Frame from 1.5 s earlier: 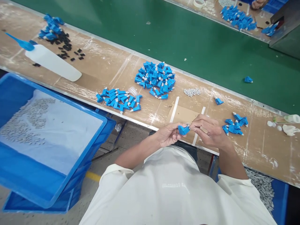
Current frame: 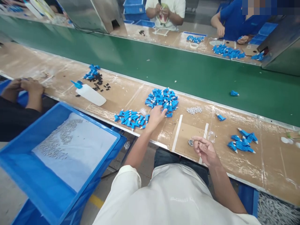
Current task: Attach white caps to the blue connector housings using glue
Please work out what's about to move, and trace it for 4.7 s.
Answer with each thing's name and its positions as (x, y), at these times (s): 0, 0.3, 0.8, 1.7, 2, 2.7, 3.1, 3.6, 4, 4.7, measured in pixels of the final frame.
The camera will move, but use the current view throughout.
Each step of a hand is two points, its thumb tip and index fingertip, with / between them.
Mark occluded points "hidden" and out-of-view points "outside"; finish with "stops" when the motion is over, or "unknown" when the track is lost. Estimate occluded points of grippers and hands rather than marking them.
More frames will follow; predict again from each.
blue connector housing: (234, 94) (234, 94) (234, 94) (204, 124) (201, 138) (179, 138) (178, 138) (182, 140) (188, 144) (190, 146)
thin glue applicator stick: hidden hidden hidden hidden hidden (195, 140) (194, 143) (196, 140) (200, 143) (199, 145)
left hand: (166, 109)/(165, 108) (168, 124)/(168, 125) (172, 135)/(173, 134) (185, 129)/(186, 127) (198, 133)/(199, 134) (178, 137)/(179, 135) (179, 139)/(177, 135) (181, 140)/(181, 138) (188, 143)/(187, 144) (191, 145)/(189, 148)
right hand: (200, 146)/(192, 140) (213, 131)/(213, 129) (227, 106)/(231, 103) (204, 128)/(201, 125) (199, 141)/(196, 136) (191, 140)/(191, 141) (190, 142)/(188, 143) (198, 140)/(196, 141) (208, 142)/(206, 143) (203, 145)/(200, 145)

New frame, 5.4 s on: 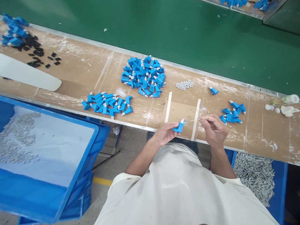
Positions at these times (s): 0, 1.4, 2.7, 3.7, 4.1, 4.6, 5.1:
blue connector housing: (179, 128) (174, 120) (177, 127) (177, 127) (175, 127) (145, 94) hidden
thin glue applicator stick: (195, 121) hidden hidden hidden hidden (189, 122) (188, 117)
left hand: (179, 124)/(179, 126) (173, 118)/(175, 118) (176, 124)/(176, 123) (176, 125)/(178, 125) (176, 127)/(176, 125) (149, 90)/(147, 87) (156, 85)/(140, 79)
right hand: (201, 120)/(198, 120) (191, 88)/(191, 92) (184, 123)/(182, 125) (181, 125)/(176, 119) (180, 125)/(175, 120) (190, 123)/(186, 121) (189, 117)/(187, 115)

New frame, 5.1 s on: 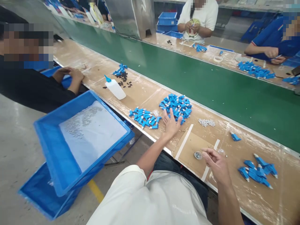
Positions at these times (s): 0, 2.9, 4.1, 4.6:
blue connector housing: (235, 137) hidden hidden (217, 149)
large pile of blue connector housings: (176, 107) (160, 75) stops
left hand: (180, 116)/(170, 108) (299, 187)/(291, 182) (217, 184)/(218, 183) (220, 149)/(222, 143)
right hand: (203, 152)/(201, 150) (244, 178)/(238, 173) unknown

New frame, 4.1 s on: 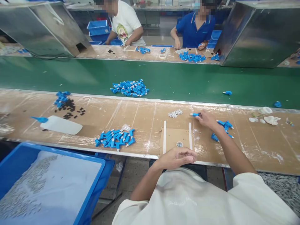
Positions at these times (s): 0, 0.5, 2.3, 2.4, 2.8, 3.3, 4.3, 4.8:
blue connector housing: hidden (188, 129) (166, 133) (166, 134) (165, 135) (162, 137) (161, 139) (163, 139)
left hand: (194, 158)/(197, 156) (186, 130)/(188, 123) (165, 131)/(163, 129) (165, 132)/(163, 129) (164, 134)/(163, 132) (161, 136)/(160, 133) (161, 138)/(159, 134) (163, 137)/(162, 134)

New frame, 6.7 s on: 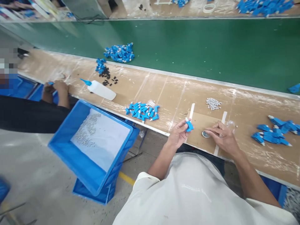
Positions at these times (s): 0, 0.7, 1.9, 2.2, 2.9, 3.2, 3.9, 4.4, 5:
blue connector housing: (189, 126) (189, 125) (203, 137) (203, 137) (203, 137) (198, 134) (191, 130) (192, 130) (197, 128)
thin glue applicator stick: (209, 132) (209, 134) (214, 135) (213, 135) (212, 135) (214, 133) hidden hidden (215, 127)
left hand: (190, 125)/(188, 120) (190, 124)/(188, 121) (205, 134)/(205, 134) (204, 134)/(205, 133) (204, 134)/(205, 133) (199, 132)/(200, 131) (192, 128)/(191, 126) (192, 128)/(191, 126) (196, 125)/(196, 123)
right hand: (206, 131)/(203, 131) (209, 133)/(205, 135) (222, 138)/(216, 137) (219, 138)/(214, 136) (216, 139)/(209, 137) (220, 135)/(214, 134) (221, 111)/(218, 111) (220, 109)/(219, 111) (212, 130)/(214, 129)

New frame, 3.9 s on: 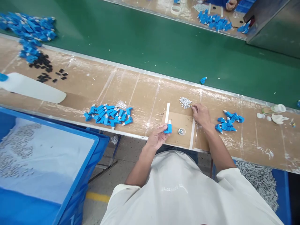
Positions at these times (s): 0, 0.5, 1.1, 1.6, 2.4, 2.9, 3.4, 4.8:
blue connector housing: (168, 128) (169, 128) (173, 126) (177, 130) (178, 128) (181, 125) (180, 125) (179, 130)
left hand: (169, 126)/(168, 124) (169, 126)/(168, 124) (172, 123)/(172, 122) (178, 128)/(177, 125) (179, 125)/(178, 123) (180, 121)/(180, 122) (179, 123)/(179, 123) (182, 129)/(180, 124)
right hand: (193, 108)/(190, 107) (192, 106)/(191, 107) (187, 127)/(188, 125) (186, 130)/(186, 128) (188, 125)/(187, 122) (188, 119)/(189, 118) (188, 122)/(190, 120) (183, 126)/(184, 129)

